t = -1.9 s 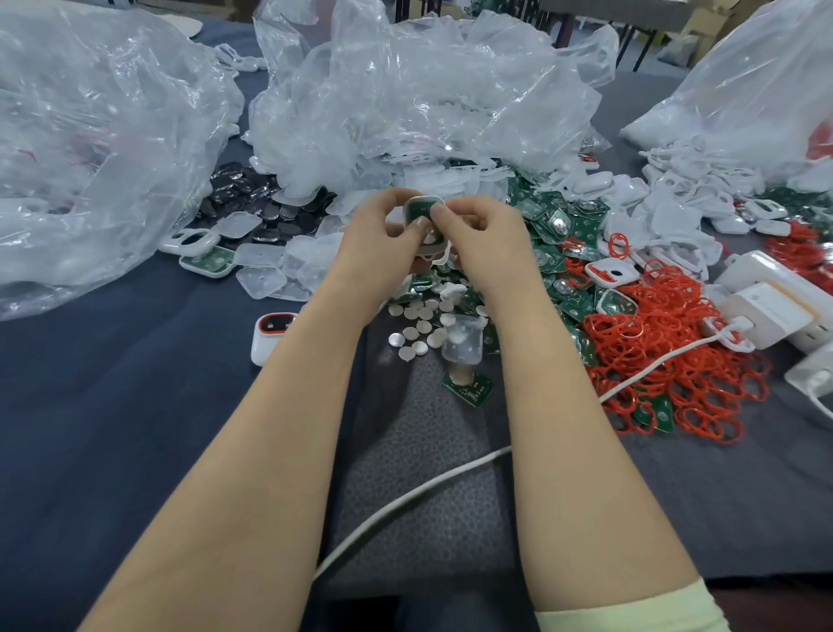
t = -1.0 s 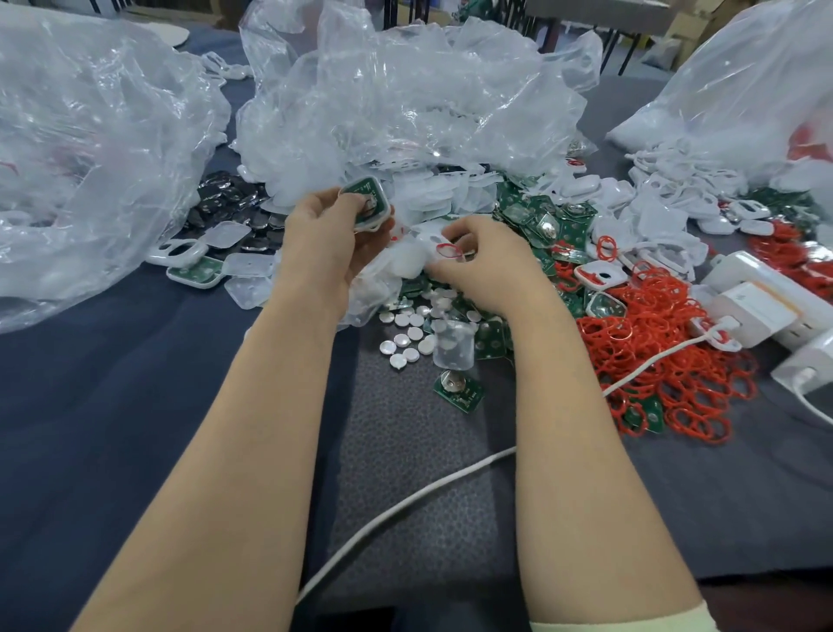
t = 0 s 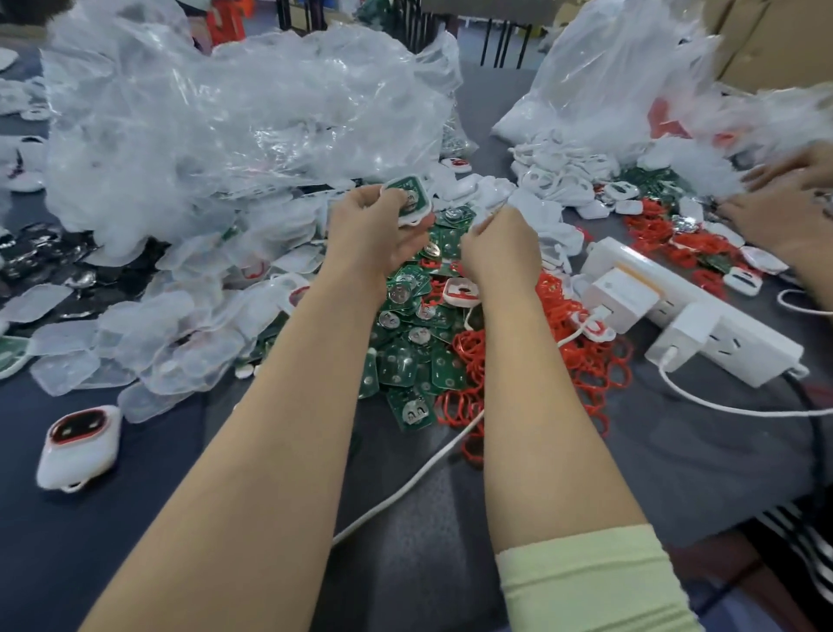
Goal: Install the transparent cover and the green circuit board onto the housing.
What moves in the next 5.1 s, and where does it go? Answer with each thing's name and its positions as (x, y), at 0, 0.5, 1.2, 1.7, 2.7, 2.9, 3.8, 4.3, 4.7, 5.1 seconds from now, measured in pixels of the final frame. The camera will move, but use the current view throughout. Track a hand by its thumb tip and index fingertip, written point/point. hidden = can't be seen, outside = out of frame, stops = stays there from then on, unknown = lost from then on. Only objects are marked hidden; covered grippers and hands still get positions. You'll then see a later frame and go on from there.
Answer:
white device housing with red-rimmed black window: (407, 201) (394, 212) (237, 265) (246, 265) (255, 262) (254, 262) (242, 261) stops
green circuit board with coin cell: (406, 195) (392, 207) (234, 259) (243, 260) (254, 258) (253, 258) (241, 259) stops
translucent white cover: (492, 212) (473, 193) (298, 234) (279, 242) (288, 238) (298, 237) (283, 251) (280, 264) stops
left hand: (403, 199)/(399, 190) (394, 212)/(384, 197) (242, 262)/(227, 241) (233, 265)/(232, 246) (238, 268)/(247, 247) (235, 266)/(241, 245) (218, 261)/(238, 244) (231, 278)/(241, 247) stops
right hand: (484, 227)/(476, 224) (479, 197)/(471, 197) (302, 235)/(314, 214) (286, 234)/(289, 223) (306, 237)/(298, 222) (313, 235)/(310, 220) (256, 256)/(255, 236) (234, 266)/(250, 246) (237, 268)/(248, 253) (236, 268)/(250, 253)

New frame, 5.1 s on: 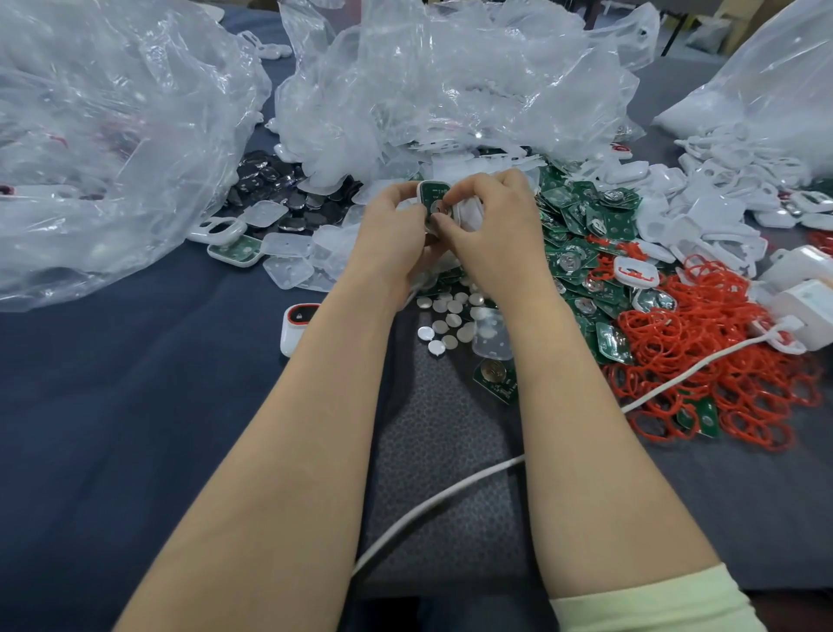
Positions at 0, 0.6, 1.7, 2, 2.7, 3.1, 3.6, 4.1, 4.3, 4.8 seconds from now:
translucent white cover: (467, 214) (469, 210) (491, 212) (485, 212) (472, 211) (472, 215) (499, 197) (465, 214) stops
left hand: (423, 220)/(435, 190) (424, 212)/(439, 190) (424, 205)/(423, 185) (426, 204)/(428, 186) (422, 213)/(430, 193) (418, 207)/(426, 192) (417, 202)/(417, 185) (414, 202)/(417, 189) stops
right hand: (433, 210)/(443, 199) (435, 204)/(447, 196) (510, 205)/(485, 197) (468, 190)/(465, 199) (434, 212)/(443, 197) (436, 211)/(446, 200) (500, 207)/(469, 180) (426, 210)/(431, 195) (425, 213)/(434, 198) (428, 208)/(440, 201)

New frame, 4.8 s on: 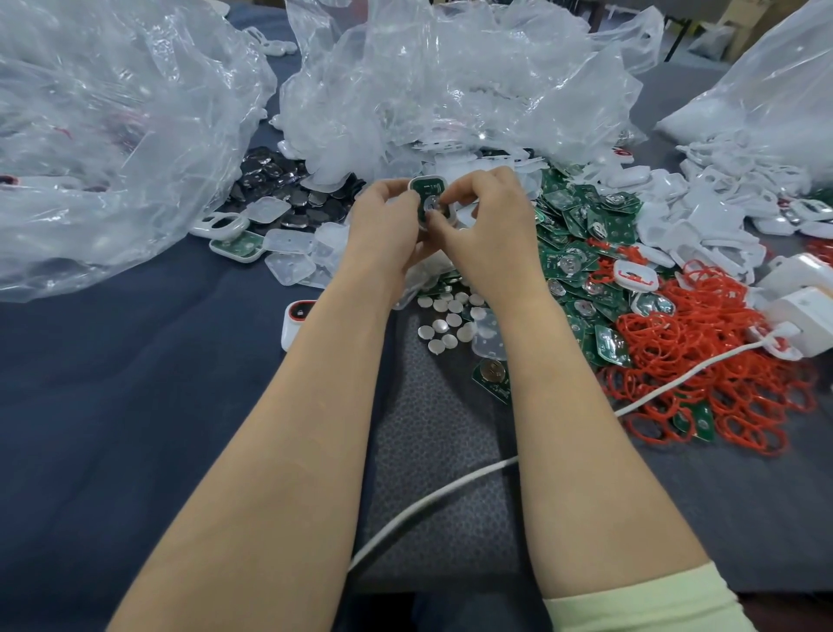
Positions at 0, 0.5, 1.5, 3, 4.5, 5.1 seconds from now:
left hand: (411, 203)/(420, 185) (414, 206)/(423, 186) (418, 210)/(424, 187) (417, 216)/(426, 186) (417, 212)/(429, 188) (435, 198)/(429, 178)
right hand: (430, 206)/(442, 199) (432, 202)/(443, 197) (430, 206)/(442, 198) (431, 204)/(442, 198) (431, 204)/(442, 199) (444, 189)/(454, 180)

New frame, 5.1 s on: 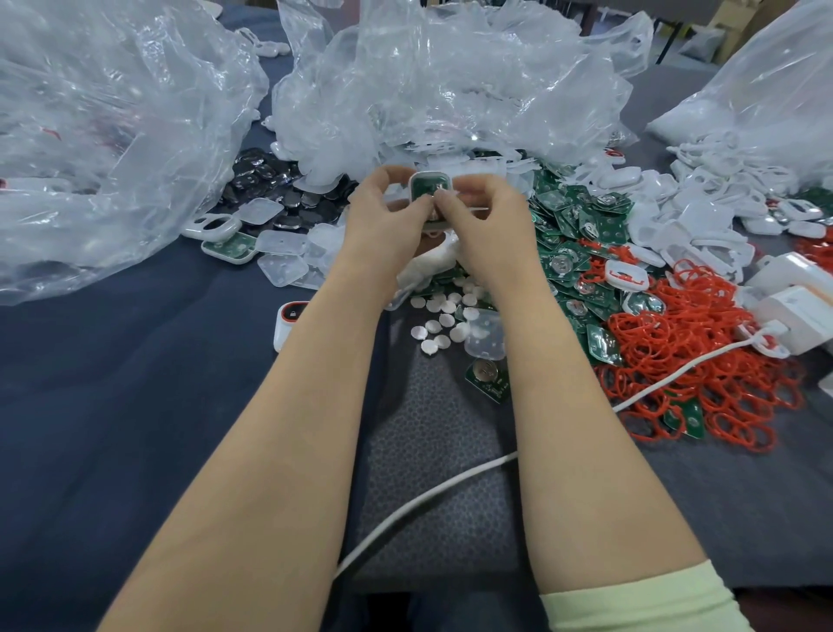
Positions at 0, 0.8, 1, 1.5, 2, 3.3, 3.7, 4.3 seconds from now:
translucent white cover: hidden (489, 234) (485, 227) (491, 176) (468, 178) (465, 183) (434, 197) (430, 199)
left hand: (428, 199)/(422, 179) (416, 200)/(412, 176) (412, 201)/(407, 183) (415, 201)/(413, 189) (428, 206)/(415, 189) (422, 204)/(414, 184) (406, 195)/(416, 182) (428, 200)/(419, 179)
right hand: (436, 190)/(447, 182) (518, 199)/(513, 202) (479, 238)/(481, 244) (500, 180)/(484, 187) (475, 197)/(469, 169) (474, 192)/(481, 185) (447, 205)/(454, 201) (450, 197)/(451, 205)

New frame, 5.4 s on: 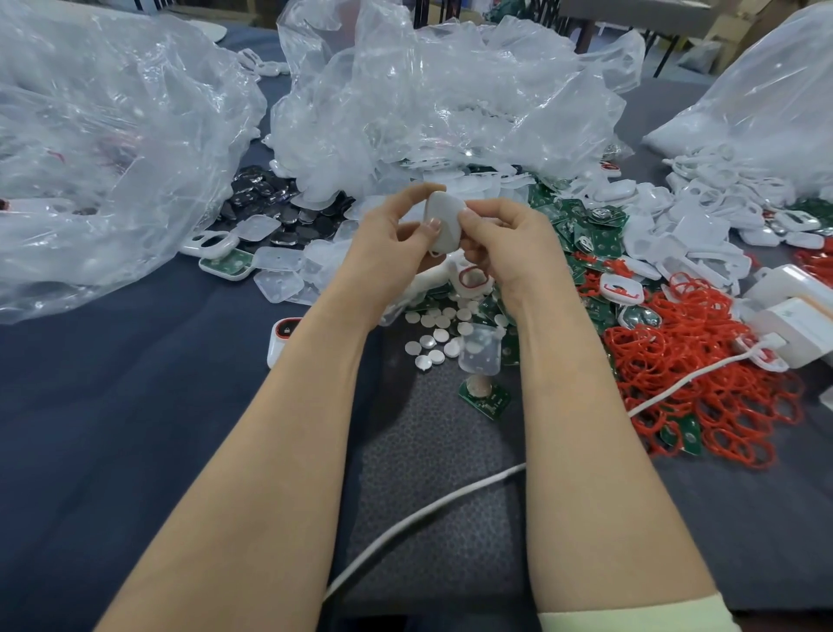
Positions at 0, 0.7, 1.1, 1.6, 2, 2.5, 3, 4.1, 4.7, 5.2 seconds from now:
white device housing with red-rimmed black window: (442, 223) (433, 218) (422, 207) (442, 209) (446, 215) (438, 209) (447, 207) stops
translucent white cover: (444, 222) (433, 215) (422, 203) (442, 206) (447, 213) (438, 206) (448, 202) hidden hidden hidden
left hand: (437, 221)/(444, 190) (443, 219)/(435, 192) (431, 211)/(421, 188) (438, 219)/(445, 180) (436, 219)/(434, 182) (444, 226)/(430, 212) (432, 206)/(431, 213) (429, 211)/(435, 203) (433, 217)/(424, 199) (439, 205)/(432, 195)
right hand: (459, 216)/(458, 210) (450, 205)/(449, 198) (437, 213)/(435, 217) (453, 205)/(444, 213) (453, 203)/(449, 202) (455, 205)/(454, 209) (443, 206)/(442, 188) (444, 202)/(444, 204) (436, 204)/(436, 204) (446, 195)/(437, 205)

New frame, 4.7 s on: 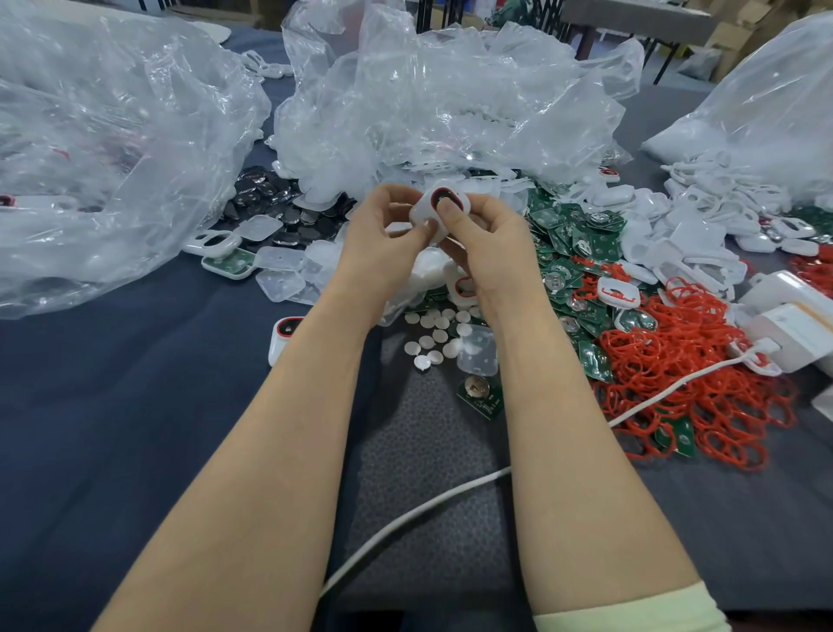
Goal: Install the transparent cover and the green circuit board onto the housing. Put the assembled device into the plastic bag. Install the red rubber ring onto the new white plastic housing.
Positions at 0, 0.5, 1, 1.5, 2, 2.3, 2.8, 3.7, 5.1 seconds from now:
white device housing with red-rimmed black window: (440, 212) (445, 209) (428, 196) (264, 60) (239, 125) (240, 107) hidden hidden hidden
white housing with oval opening: (462, 287) (462, 287) (462, 287) (462, 287) (462, 287) (462, 287) (462, 287) (462, 287) (516, 210)
large clear plastic bag of devices: (121, 159) (121, 159) (121, 159) (121, 159) (1, 134) (5, 142) (13, 165) (45, 151) (45, 151)
left hand: (433, 219)/(425, 201) (439, 207)/(433, 197) (411, 189)/(411, 182) (168, 62)/(156, 74) (126, 51)/(102, 32) (129, 60)/(121, 35) (156, 63)/(167, 57) (381, 199)/(397, 190) (340, 194)/(349, 180)
right hand: (436, 206)/(436, 206) (447, 198)/(437, 207) (429, 179)/(423, 201) (263, 43)/(266, 62) (242, 119)/(259, 122) (230, 107)/(254, 104) (228, 101)/(222, 98) (493, 231)/(477, 232) (520, 219)/(512, 202)

